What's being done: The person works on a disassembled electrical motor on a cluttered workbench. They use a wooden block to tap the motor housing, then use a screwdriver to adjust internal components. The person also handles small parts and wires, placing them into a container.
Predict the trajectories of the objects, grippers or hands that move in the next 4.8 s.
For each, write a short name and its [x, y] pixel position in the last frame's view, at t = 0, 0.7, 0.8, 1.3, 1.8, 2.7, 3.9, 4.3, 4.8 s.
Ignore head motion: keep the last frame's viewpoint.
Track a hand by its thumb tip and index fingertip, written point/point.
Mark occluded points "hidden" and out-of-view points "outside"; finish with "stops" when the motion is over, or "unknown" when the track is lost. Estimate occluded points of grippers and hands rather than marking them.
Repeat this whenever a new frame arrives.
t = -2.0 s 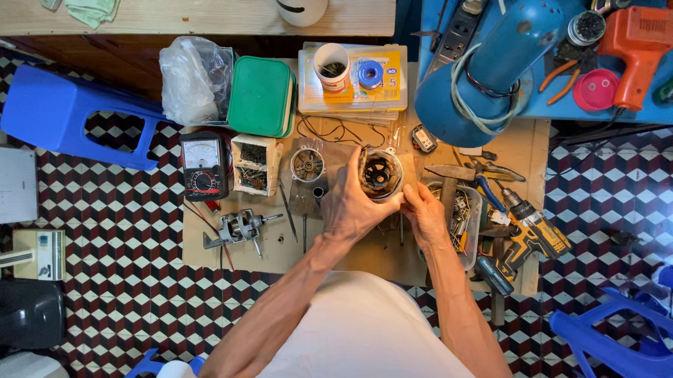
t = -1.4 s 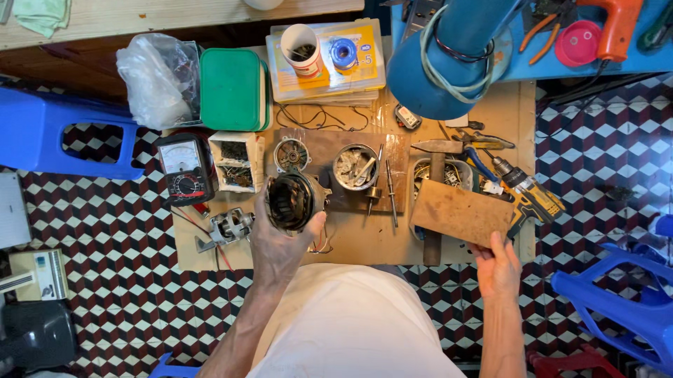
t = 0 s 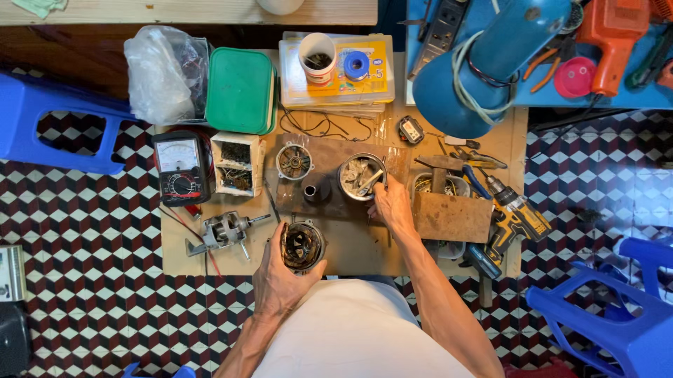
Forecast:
motor housing with copper windings and wires: [301, 246] [334, 241] [323, 235] [280, 208] [272, 205] [275, 212] [258, 215] stops
tin can with rags and sticks: [362, 177] [525, 138] [523, 127] [509, 114] [510, 108] [498, 125] stops
left hand: [323, 264]/[281, 221] [356, 259]/[313, 213] [349, 250]/[298, 212] [279, 217]/[275, 213] [257, 213]/[266, 212] [249, 217]/[269, 218] [234, 215]/[253, 220] [234, 219]/[253, 216] [223, 218]/[256, 220]
right hand: [381, 182]/[377, 181] [529, 153]/[519, 154] [530, 140]/[519, 144] [519, 111]/[503, 119] [511, 102]/[513, 104] [356, 224]/[355, 210] [336, 243]/[333, 235] stops

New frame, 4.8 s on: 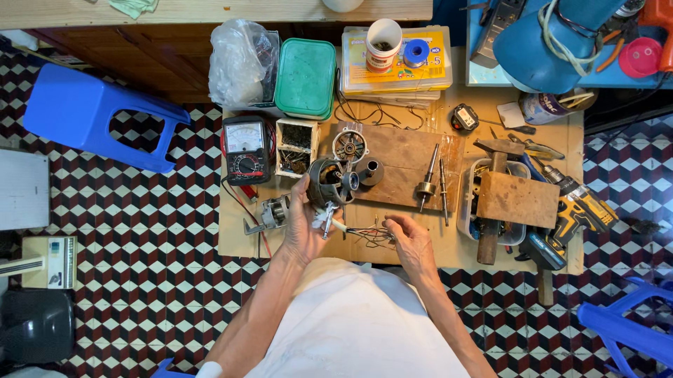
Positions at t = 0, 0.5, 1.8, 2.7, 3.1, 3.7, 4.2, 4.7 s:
motor housing with copper windings and wires: [331, 183] [332, 186] [388, 203] [388, 207] [385, 212] [402, 195] [416, 192] [415, 193]
steel shaft rod: [444, 191] [444, 191] [444, 191] [444, 192] [442, 196] [479, 192] [462, 197] [441, 187]
left hand: [302, 177]/[328, 185] [299, 174]/[344, 183] [405, 227]/[374, 176] [404, 230]/[372, 181] [401, 235]/[371, 187] [415, 219]/[387, 169] [427, 220]/[403, 165] [428, 218]/[404, 165]
right hand: [390, 223]/[386, 220] [395, 221]/[390, 215] [443, 213]/[439, 213] [445, 211]/[442, 212] [441, 219]/[454, 218] [491, 231]/[491, 227] [476, 206]/[480, 203] [432, 183]/[443, 191]

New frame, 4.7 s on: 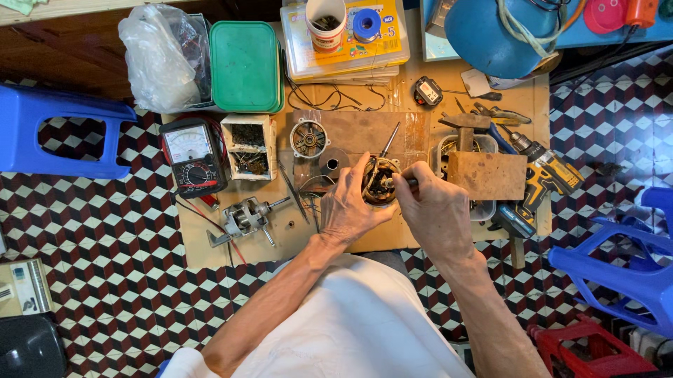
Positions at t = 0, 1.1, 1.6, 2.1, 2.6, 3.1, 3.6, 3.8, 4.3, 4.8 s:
motor housing with copper windings and wires: [380, 182] [380, 180] [382, 181] [382, 181] [383, 179] [375, 171] [372, 158] [376, 154] [378, 165] [369, 177]
wooden block: [487, 175] [487, 175] [487, 175] [487, 175] [487, 175] [487, 175] [487, 175] [487, 175] [490, 186] [546, 211]
steel shaft rod: [403, 182] [384, 183] [382, 185] [382, 183] [381, 183] [375, 175] [369, 162] [373, 155] [373, 165] [371, 180]
left hand: [395, 206]/[364, 153] [392, 209]/[366, 150] [393, 210]/[367, 150] [392, 206]/[369, 149] [395, 204]/[365, 147] [393, 198]/[357, 139] [401, 177]/[344, 134] [409, 173]/[350, 131] [413, 184]/[346, 140] [400, 193]/[335, 155]
right hand: [394, 177]/[406, 183] [381, 187]/[390, 181] [381, 192]/[388, 186] [381, 187]/[393, 187] [390, 186]/[404, 175] [452, 197]/[446, 193] [555, 177]/[536, 181] [522, 181]/[515, 182] [477, 212]/[485, 158] [555, 208]/[516, 175]

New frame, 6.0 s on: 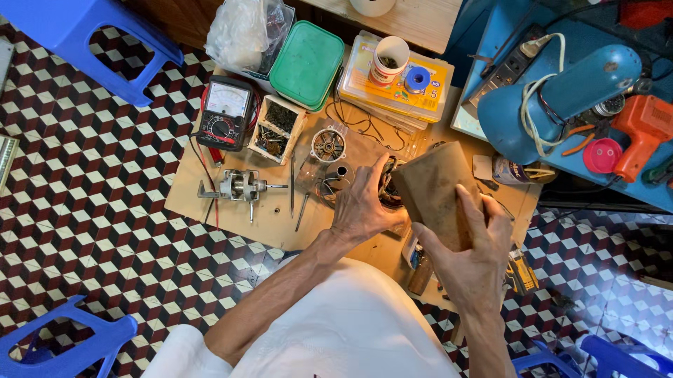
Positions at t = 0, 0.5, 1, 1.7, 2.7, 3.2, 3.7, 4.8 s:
motor housing with copper windings and wires: [390, 184] [393, 184] [397, 185] [386, 184] [347, 202] [293, 171] [303, 159] [356, 169]
wooden block: [440, 196] [443, 197] [458, 199] [422, 199] [458, 234] [448, 227] [449, 247] [449, 247]
steel shaft rod: hidden hidden hidden hidden [345, 203] [281, 169] [281, 150] [334, 150]
left hand: [408, 212]/[385, 151] [412, 216]/[386, 154] [412, 212]/[387, 153] [403, 214]/[385, 154] [359, 228]/[333, 174] [315, 191]/[285, 150] [311, 174]/[296, 153] [359, 180]/[347, 169]
right hand: [416, 234]/[460, 189] [415, 232]/[460, 191] [424, 234]/[479, 193] [402, 236]/[439, 192] [435, 245]/[484, 234] [426, 237]/[468, 228] [412, 226]/[431, 211] [373, 203]/[363, 195]

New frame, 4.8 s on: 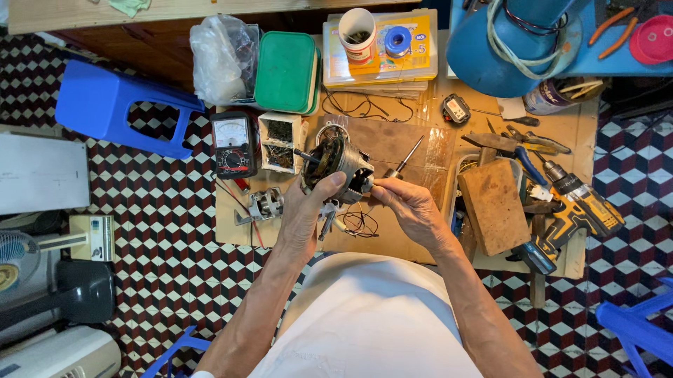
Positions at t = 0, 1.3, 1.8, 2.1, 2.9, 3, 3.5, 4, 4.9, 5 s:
motor housing with copper windings and wires: [339, 168] [398, 126] [393, 126] [394, 124] [393, 127] [393, 127] [397, 136] [406, 161] [299, 182] [295, 178]
wooden block: [494, 207] [494, 207] [494, 207] [494, 207] [494, 207] [494, 207] [494, 207] [485, 199] [487, 191] [487, 191]
steel shaft rod: [310, 158] [375, 116] [369, 119] [368, 119] [369, 123] [370, 123] [380, 142] [404, 163] [303, 185] [299, 179]
left hand: [338, 179]/[336, 169] [406, 132]/[388, 120] [403, 133]/[384, 122] [405, 134]/[385, 119] [407, 138]/[385, 124] [407, 140]/[386, 124] [421, 156]/[385, 113] [418, 187]/[392, 130] [311, 192]/[299, 184] [302, 189]/[293, 177]
right hand: [376, 193]/[365, 187] [413, 162]/[416, 153] [412, 158]/[419, 158] [412, 158]/[420, 149] [411, 162]/[409, 151] [410, 161]/[409, 151] [407, 167]/[407, 150] [494, 210]/[506, 201] [359, 186]/[358, 164] [355, 189]/[351, 156]

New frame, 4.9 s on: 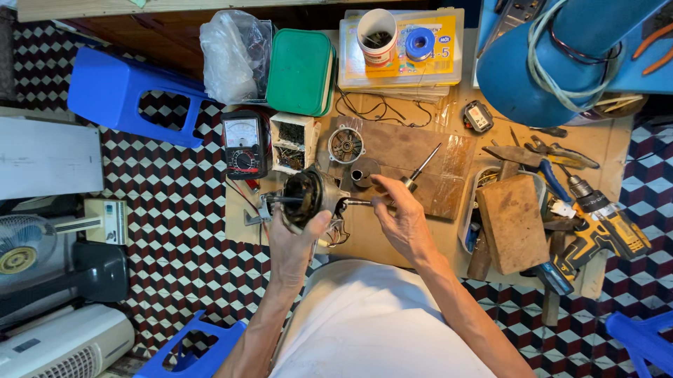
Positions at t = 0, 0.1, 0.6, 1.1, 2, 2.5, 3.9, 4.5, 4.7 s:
motor housing with copper windings and wires: [312, 200] [307, 196] [315, 186] [328, 187] [434, 202] [456, 201] [468, 194] [464, 163] [458, 158]
steel shaft rod: [316, 201] [311, 196] [322, 187] [317, 178] [438, 207] [468, 210] [466, 203] [465, 172] [467, 162]
left hand: [325, 213]/[311, 199] [315, 211]/[306, 193] [310, 196]/[314, 183] [352, 210]/[326, 170] [446, 232]/[412, 169] [407, 213]/[393, 178] [452, 192]/[458, 192] [451, 172]/[456, 163] [447, 171]/[447, 160]
right hand: [375, 201]/[375, 177] [371, 206]/[368, 172] [344, 208]/[345, 176] [382, 197]/[380, 176] [436, 218]/[451, 186] [468, 217]/[475, 186] [478, 206]/[483, 170] [492, 181]/[510, 148] [468, 177]/[476, 155]

